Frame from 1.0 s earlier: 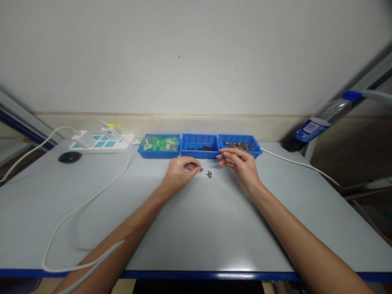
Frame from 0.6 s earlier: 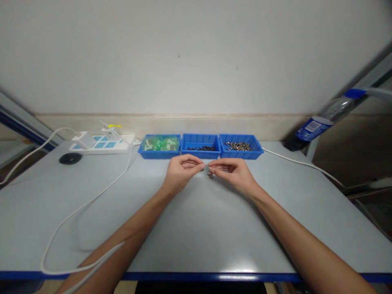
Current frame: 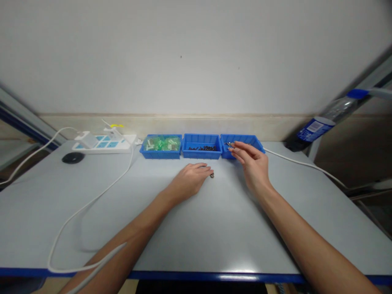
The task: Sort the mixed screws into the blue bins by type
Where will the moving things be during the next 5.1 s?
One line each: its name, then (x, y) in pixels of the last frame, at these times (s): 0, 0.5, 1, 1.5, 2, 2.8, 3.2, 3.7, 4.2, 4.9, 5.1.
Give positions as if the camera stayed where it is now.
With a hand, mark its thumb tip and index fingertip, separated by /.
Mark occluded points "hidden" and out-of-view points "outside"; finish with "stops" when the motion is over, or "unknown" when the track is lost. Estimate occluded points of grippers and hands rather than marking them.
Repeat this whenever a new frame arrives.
small brass screw: hidden hidden (208, 165) (206, 165) (230, 144) hidden hidden hidden hidden hidden hidden
small brass screw: hidden hidden hidden hidden hidden (209, 161) (207, 167) (227, 146) hidden hidden hidden
small brass screw: hidden hidden hidden hidden hidden (205, 174) (205, 174) (204, 167) (204, 160) (210, 164) (231, 145)
left hand: (204, 177)/(215, 174) (203, 169)/(208, 167) (209, 166)/(203, 159) (208, 163)/(201, 162) (207, 179)/(219, 176) (206, 166)/(204, 151) (207, 172)/(208, 152) (204, 174)/(210, 176) (207, 163)/(201, 159) (207, 165)/(204, 162) (192, 158)/(195, 155)
right hand: (234, 148)/(235, 144) (232, 150)/(231, 145) (211, 171)/(211, 162) (210, 173)/(209, 166) (234, 147)/(235, 144) (214, 165)/(211, 159) (211, 172)/(210, 168) (231, 150)/(230, 145) (215, 163)/(213, 158) (214, 166)/(212, 162) (231, 149)/(232, 143)

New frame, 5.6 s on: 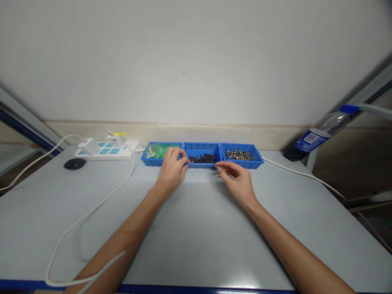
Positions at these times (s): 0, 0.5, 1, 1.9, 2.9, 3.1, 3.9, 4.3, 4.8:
blue bin for black screws: (202, 155) (203, 163) (199, 165) (199, 170) (204, 172) (202, 172) (203, 170) stops
left hand: (186, 164)/(190, 163) (188, 176)/(189, 177) (186, 178)/(185, 176) (188, 180)/(180, 179) (188, 183)/(180, 181) (187, 184)/(181, 181) (188, 179)/(181, 179) (188, 179)/(181, 178) (190, 177)/(184, 176)
right hand: (218, 168)/(215, 165) (200, 174)/(194, 172) (203, 165)/(200, 165) (204, 167)/(200, 171) (214, 166)/(213, 163) (201, 181)/(194, 184) (202, 178)/(197, 180) (199, 174)/(194, 177) (198, 177)/(191, 177)

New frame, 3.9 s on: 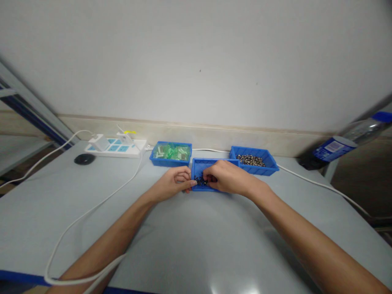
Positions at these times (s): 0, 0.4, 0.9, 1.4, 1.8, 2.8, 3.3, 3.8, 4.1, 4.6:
small brass screw: hidden hidden (202, 182) (203, 178) (249, 151) hidden hidden hidden hidden hidden
small brass screw: hidden hidden hidden hidden hidden (206, 177) (235, 162) hidden hidden hidden
right hand: (212, 182)/(207, 184) (210, 178)/(205, 181) (208, 181)/(201, 181) (206, 180)/(203, 180) (246, 154)/(249, 149) (206, 175)/(214, 168) (240, 164)/(249, 163) (229, 163)/(235, 160) (206, 179)/(204, 183) (204, 178)/(203, 182)

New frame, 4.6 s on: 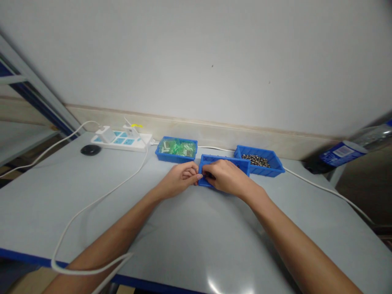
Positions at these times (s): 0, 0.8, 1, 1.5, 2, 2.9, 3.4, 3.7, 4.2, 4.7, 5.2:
blue bin for black screws: (224, 171) (221, 170) (221, 169) (220, 165) (220, 165) (218, 157) stops
blue bin for brass screws: (260, 160) (260, 160) (260, 160) (260, 160) (260, 160) (262, 167) (267, 173) (269, 175) (270, 176) (264, 168) (258, 164)
small brass screw: hidden (212, 170) (220, 166) (240, 167) (243, 168) hidden hidden hidden hidden hidden hidden
left hand: (203, 177)/(198, 175) (204, 174)/(198, 174) (203, 174)/(198, 173) (202, 168)/(199, 167) (203, 166)/(200, 163) (228, 169)/(238, 164) (248, 178)/(246, 182) (251, 184)/(245, 186) (252, 185)/(247, 187) (248, 174)/(251, 173) (233, 168)/(237, 162)
right hand: (209, 176)/(207, 179) (217, 172)/(210, 172) (221, 167)/(218, 167) (245, 168)/(243, 162) (248, 168)/(245, 164) (272, 179)/(264, 176) (289, 167)/(289, 165) (294, 169)/(292, 167) (296, 169)/(295, 168) (282, 173)/(281, 159) (278, 163)/(272, 156)

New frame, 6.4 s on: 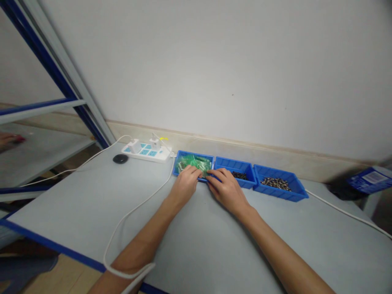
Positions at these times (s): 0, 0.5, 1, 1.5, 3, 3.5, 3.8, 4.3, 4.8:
blue bin of green plastic anchors: (194, 166) (197, 164) (204, 165) stops
blue bin for black screws: (235, 173) (235, 173) (235, 173) (235, 172) (241, 184) (247, 180) (249, 169) (240, 170) (243, 171)
left hand: (197, 175)/(201, 179) (199, 171)/(204, 171) (231, 186)/(230, 188) (228, 180)/(235, 176) (245, 207)/(241, 206) (231, 189)/(236, 189) (222, 187)/(231, 184) (229, 189)/(236, 188) (231, 181)/(240, 176)
right hand: (210, 182)/(204, 178) (219, 181)/(212, 174) (246, 196)/(258, 210) (257, 187)/(259, 192) (255, 199)/(255, 199) (259, 195)/(260, 198) (260, 180)/(270, 184) (252, 166)/(253, 162) (265, 182)/(266, 182)

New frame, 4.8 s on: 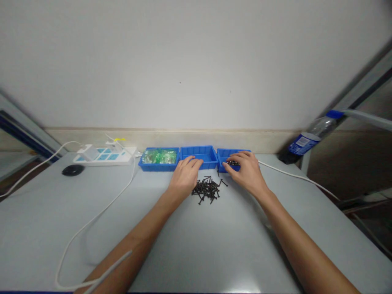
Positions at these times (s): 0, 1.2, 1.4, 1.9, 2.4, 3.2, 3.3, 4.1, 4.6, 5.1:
blue bin for brass screws: (236, 160) (196, 163) (184, 162) (179, 164) (182, 167) (185, 167) (185, 167) (201, 157) (241, 160) (234, 159)
left hand: (194, 169)/(203, 164) (198, 172)/(183, 145) (186, 171)/(172, 146) (183, 175)/(169, 148) (189, 181)/(173, 149) (191, 175)/(176, 143) (191, 174)/(176, 142) (212, 163)/(195, 128) (215, 180)/(210, 163) (213, 181)/(206, 164)
right hand: (224, 163)/(225, 164) (205, 193)/(207, 175) (232, 162)/(228, 160) (226, 164)/(221, 164) (224, 177)/(216, 173) (199, 199)/(198, 170) (199, 200)/(198, 169) (201, 190)/(201, 170) (249, 168)/(245, 166) (249, 170)/(233, 162)

